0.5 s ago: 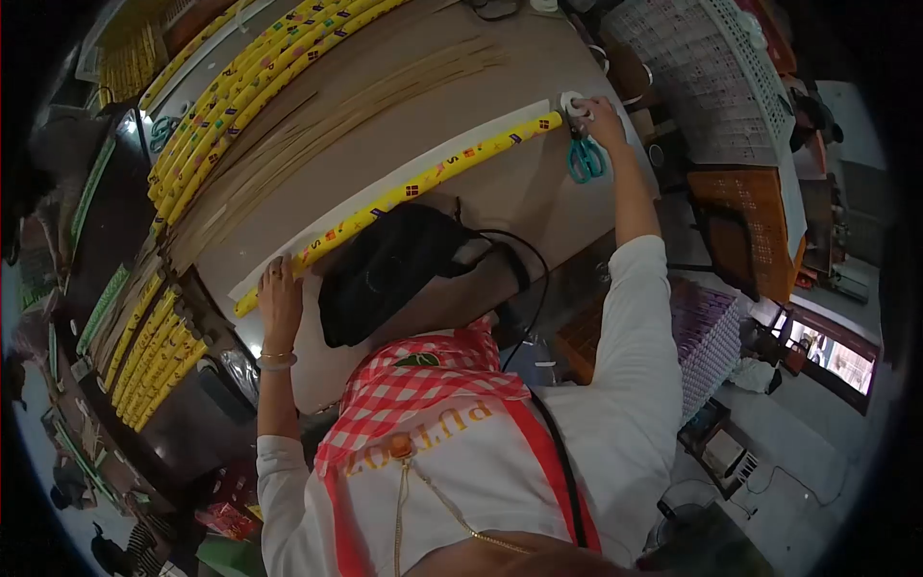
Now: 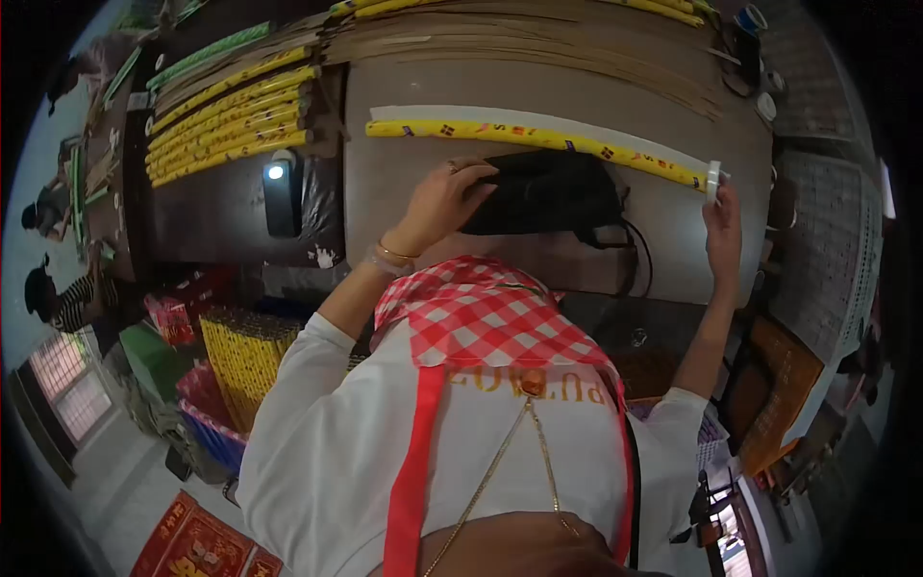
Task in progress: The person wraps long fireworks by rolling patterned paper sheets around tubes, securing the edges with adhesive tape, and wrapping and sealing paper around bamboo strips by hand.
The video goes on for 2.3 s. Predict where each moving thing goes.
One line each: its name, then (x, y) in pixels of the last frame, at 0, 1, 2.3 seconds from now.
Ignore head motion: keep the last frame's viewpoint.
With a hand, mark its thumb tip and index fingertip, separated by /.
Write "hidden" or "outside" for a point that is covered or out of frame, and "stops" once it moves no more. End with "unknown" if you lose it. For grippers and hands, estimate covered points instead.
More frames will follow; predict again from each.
white adhesive tape roll: (714, 182) (448, 221) (461, 106)
left hand: (486, 186)/(492, 165) (419, 222)/(422, 216) (375, 113)/(372, 115)
right hand: (707, 203)/(712, 188) (463, 245)/(463, 231) (446, 107)/(462, 107)

